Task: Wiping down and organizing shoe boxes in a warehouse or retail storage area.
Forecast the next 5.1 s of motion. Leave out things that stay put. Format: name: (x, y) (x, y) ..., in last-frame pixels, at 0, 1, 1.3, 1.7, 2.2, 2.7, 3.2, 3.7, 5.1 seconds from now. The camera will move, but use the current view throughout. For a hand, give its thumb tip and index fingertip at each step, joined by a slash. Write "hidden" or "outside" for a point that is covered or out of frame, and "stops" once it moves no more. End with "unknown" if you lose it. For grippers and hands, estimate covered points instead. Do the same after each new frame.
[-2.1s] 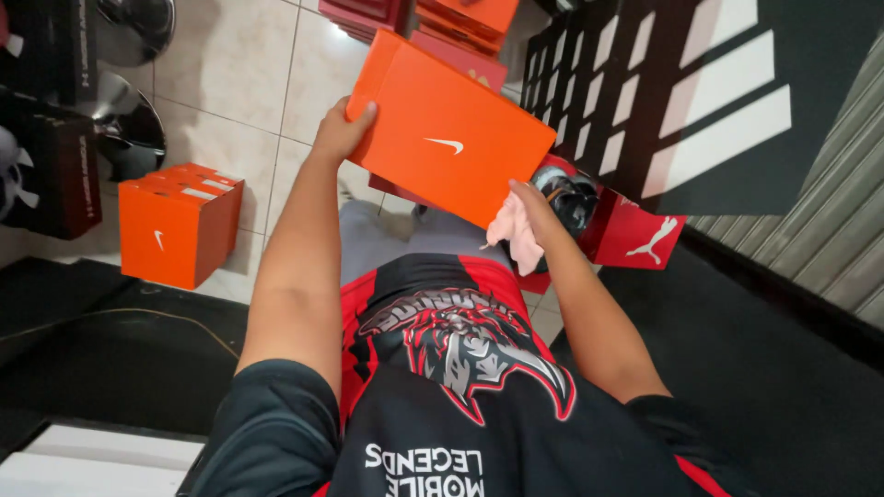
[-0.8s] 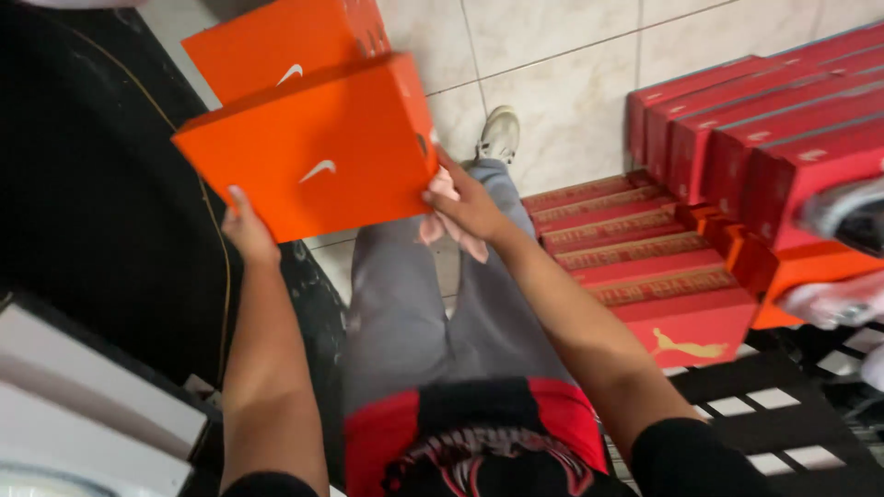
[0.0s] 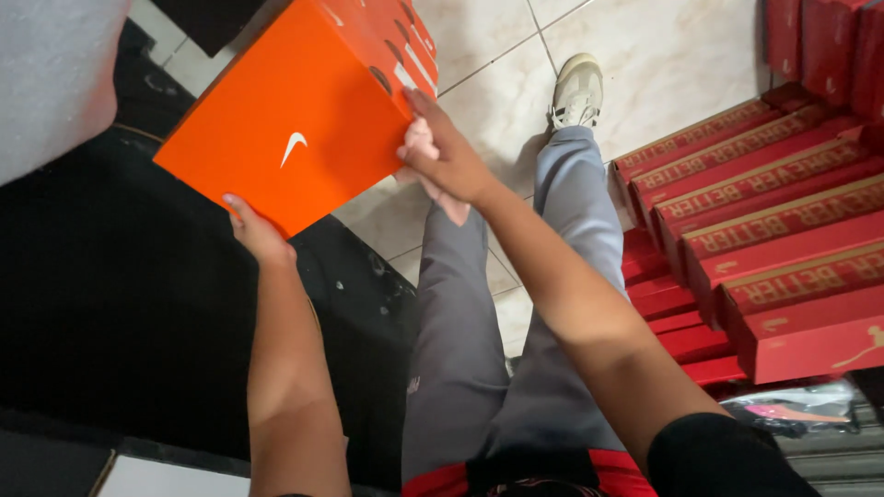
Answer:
pink cloth: (428, 163) (459, 173) (589, 181) (785, 133) outside outside outside hidden outside
left hand: (227, 198)/(234, 188) (233, 186)/(214, 190) (322, 188)/(271, 169) (672, 118)/(685, 58) outside outside outside unknown
right hand: (402, 148)/(407, 91) (460, 149)/(482, 100) (643, 133)/(629, 119) outside/(836, 64) outside outside outside unknown

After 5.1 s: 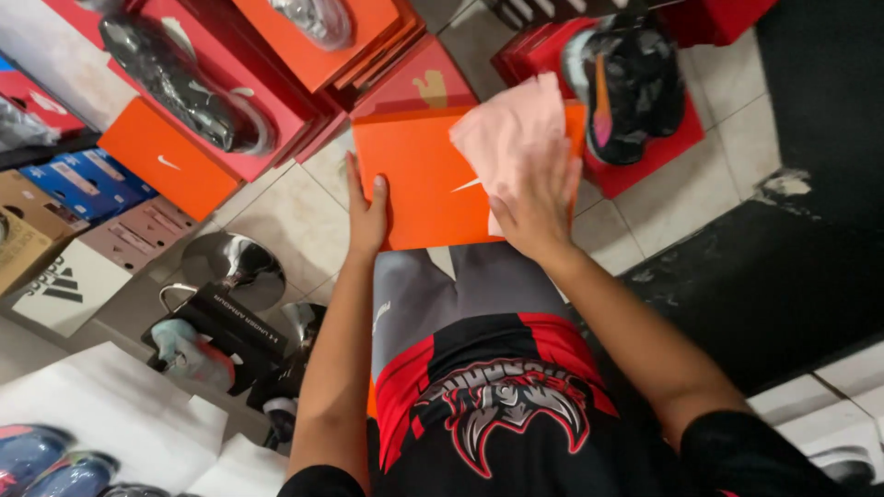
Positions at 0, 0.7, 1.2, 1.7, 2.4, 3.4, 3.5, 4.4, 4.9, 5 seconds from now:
orange Nike shoe box: (463, 179) (398, 136) (388, 130) (422, 123) (419, 124) (425, 141) (426, 146) (424, 170) stops
pink cloth: (511, 138) (456, 120) (446, 121) (533, 108) (516, 114) (396, 152) (398, 175) (447, 127) (437, 130) (391, 136)
left hand: (378, 177)/(347, 153) (378, 179)/(354, 149) (386, 178)/(349, 147) (380, 171)/(349, 148) (379, 169)/(349, 145) (356, 178)/(353, 154) (360, 180)/(357, 157) (309, 201)/(343, 165) (296, 206)/(334, 160) (293, 209)/(330, 161)
right hand: (489, 197)/(522, 150) (425, 131)/(434, 98) (423, 133)/(415, 101) (502, 116)/(502, 90) (482, 80)/(497, 104) (373, 196)/(360, 155) (372, 217)/(360, 180) (413, 167)/(409, 117) (406, 169)/(398, 120) (371, 183)/(358, 134)

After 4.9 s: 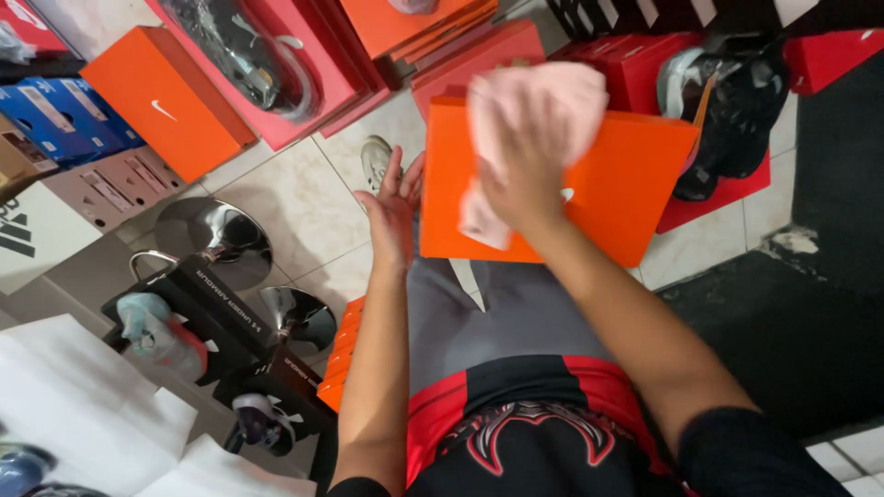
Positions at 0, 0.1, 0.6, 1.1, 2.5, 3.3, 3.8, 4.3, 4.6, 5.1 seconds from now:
orange Nike shoe box: (552, 184) (551, 183) (554, 184) (536, 184) (558, 174) (532, 166) (534, 167) (541, 169) stops
pink cloth: (529, 131) (472, 129) (600, 127) (625, 134) (528, 210) (628, 191) (633, 253) (633, 259) (652, 179) (660, 176)
left hand: (353, 192)/(398, 144) (350, 194)/(392, 144) (438, 171)/(421, 133) (453, 166)/(439, 130) (425, 154)/(400, 111) (469, 151)/(441, 111) (465, 146)/(437, 106) stops
right hand: (479, 169)/(488, 112) (436, 178)/(437, 119) (550, 164)/(571, 113) (567, 173)/(583, 130) (481, 236)/(487, 194) (607, 187)/(673, 154) (636, 198)/(641, 176) (631, 218)/(633, 194) (657, 159)/(688, 120) (666, 149)/(675, 113)

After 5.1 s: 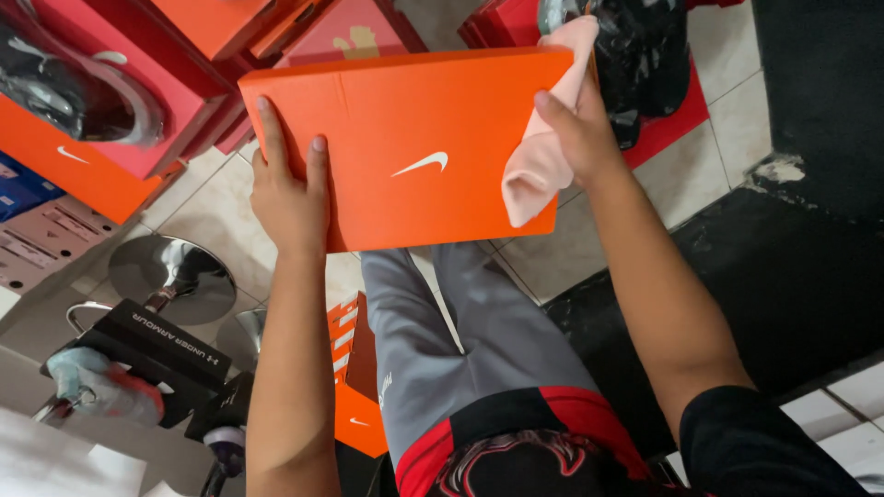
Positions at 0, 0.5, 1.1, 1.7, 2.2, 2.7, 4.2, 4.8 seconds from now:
orange Nike shoe box: (414, 155) (415, 160) (412, 164) (411, 152) (398, 148) (398, 151) (384, 150) (391, 150)
pink cloth: (546, 138) (545, 135) (302, 183) (238, 156) (254, 114) (263, 172) (444, 250) (481, 232)
left hand: (316, 142)/(260, 107) (317, 143)/(267, 109) (221, 187)/(216, 141) (207, 118)/(217, 64) (258, 96)/(251, 49) (264, 165)/(265, 121) (437, 243)/(405, 229) (473, 227)/(441, 217)
right hand: (539, 105)/(546, 61) (544, 96)/(564, 44) (331, 180)/(316, 127) (384, 166)/(412, 86) (376, 177)/(413, 83) (374, 177)/(409, 84) (365, 137)/(360, 70) (375, 133)/(370, 69)

